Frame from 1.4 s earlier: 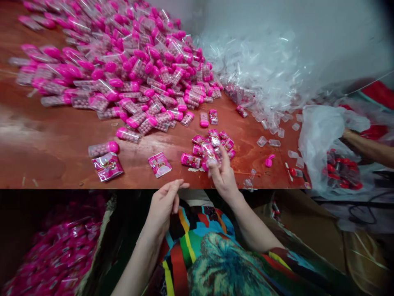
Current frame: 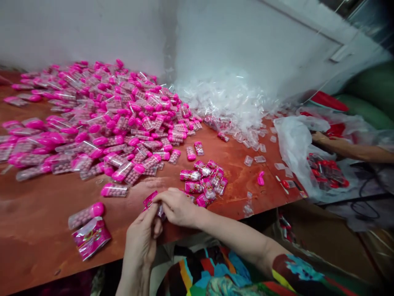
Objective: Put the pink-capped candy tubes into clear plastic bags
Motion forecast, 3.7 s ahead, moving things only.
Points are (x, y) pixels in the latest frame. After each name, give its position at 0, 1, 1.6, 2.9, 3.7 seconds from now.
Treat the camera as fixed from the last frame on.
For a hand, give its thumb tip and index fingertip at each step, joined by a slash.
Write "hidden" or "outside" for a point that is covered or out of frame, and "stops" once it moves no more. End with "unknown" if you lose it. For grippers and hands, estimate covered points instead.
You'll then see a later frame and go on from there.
pink-capped candy tube: (175, 156) (172, 207) (176, 222) (177, 232) (177, 225)
printed pink plastic sleeve: (156, 205) (152, 217) (156, 222) (159, 223) (161, 217)
left hand: (161, 203)/(159, 217) (152, 213)/(147, 224) (155, 220)/(153, 229) (170, 221)/(170, 237) (173, 220)/(178, 234)
right hand: (161, 204)/(151, 204) (172, 213)/(166, 204) (176, 227)/(169, 214) (180, 234)/(174, 216) (181, 227)/(176, 214)

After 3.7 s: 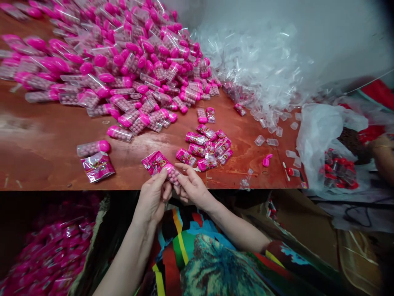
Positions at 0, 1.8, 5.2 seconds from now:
pink-capped candy tube: (202, 116) (198, 113) (178, 157)
right hand: (177, 177)/(174, 167) (198, 115)/(196, 114) (167, 160)/(170, 153)

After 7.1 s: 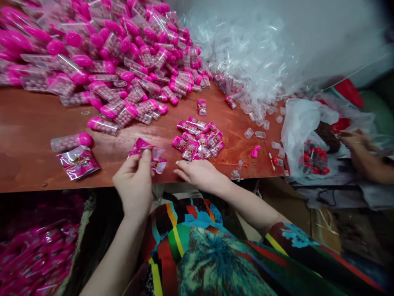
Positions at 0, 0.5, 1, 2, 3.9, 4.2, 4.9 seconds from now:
pink-capped candy tube: hidden hidden hidden (170, 170) hidden hidden (172, 181)
printed pink plastic sleeve: (145, 150) (160, 145) (175, 139) (146, 160) hidden (181, 136) (162, 160)
left hand: (152, 151)/(153, 164) (201, 153)/(210, 153) (178, 144)/(180, 149) (147, 161)/(147, 171) (199, 149)/(204, 150) (180, 137)/(183, 145) (165, 161)/(163, 173)
right hand: (176, 172)/(180, 173) (183, 157)/(173, 150) unknown

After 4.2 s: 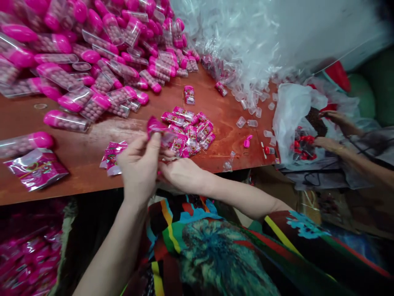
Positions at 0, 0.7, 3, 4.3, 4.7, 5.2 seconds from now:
pink-capped candy tube: hidden (156, 183) hidden (160, 162) (152, 163) (151, 165)
printed pink plastic sleeve: (159, 132) (140, 161) (136, 154) (141, 152) (132, 150) (129, 156)
left hand: (158, 133)/(164, 142) (144, 162)/(144, 175) (139, 151)/(142, 158) (152, 155)/(154, 179) (148, 153)/(151, 172) (147, 155)/(145, 176)
right hand: (159, 175)/(159, 167) (153, 191)/(147, 187) unknown

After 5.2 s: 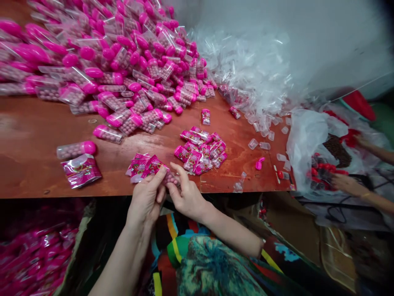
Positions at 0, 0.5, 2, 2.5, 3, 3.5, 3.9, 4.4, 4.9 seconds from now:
pink-capped candy tube: (108, 134) (108, 134) (108, 134) (108, 134) (104, 135) (133, 147) (170, 160) (174, 176) (171, 181)
printed pink plastic sleeve: (155, 167) (163, 172) hidden hidden hidden hidden hidden hidden hidden
printed pink plastic sleeve: hidden hidden (156, 168) (136, 161) (113, 168) (109, 172) (136, 170) (148, 171) (154, 170)
left hand: (170, 168)/(165, 186) (172, 177)/(176, 191) unknown
right hand: (168, 186)/(169, 166) (174, 178)/(172, 165) (156, 171)/(160, 171) (145, 157)/(141, 155) (99, 136)/(102, 133) (135, 152)/(130, 140) (163, 169)/(167, 155) (179, 169)/(173, 180) (173, 178)/(168, 181)

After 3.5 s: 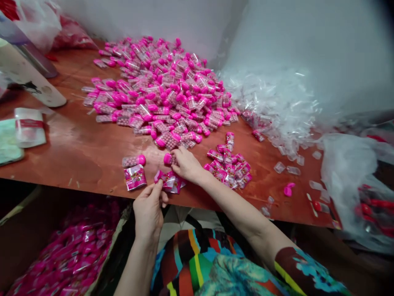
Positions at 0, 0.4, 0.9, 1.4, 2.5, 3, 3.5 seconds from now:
pink-capped candy tube: (171, 160) (201, 173) (205, 188) (201, 192) (200, 193) (197, 188) hidden
printed pink plastic sleeve: (160, 177) (179, 178) (186, 180) (191, 180) (194, 185) (195, 186) hidden
left hand: (166, 179)/(165, 187) (180, 181)/(174, 190) (189, 182)/(183, 189) (192, 181)/(189, 193) (206, 188)/(200, 198) (205, 188)/(198, 182) (174, 177)/(172, 169)
right hand: (174, 164)/(171, 154) (198, 180)/(200, 169) (213, 181)/(206, 191) (206, 189)/(200, 192) (206, 196)/(201, 186) (205, 197)/(202, 187) (252, 169)/(241, 164)

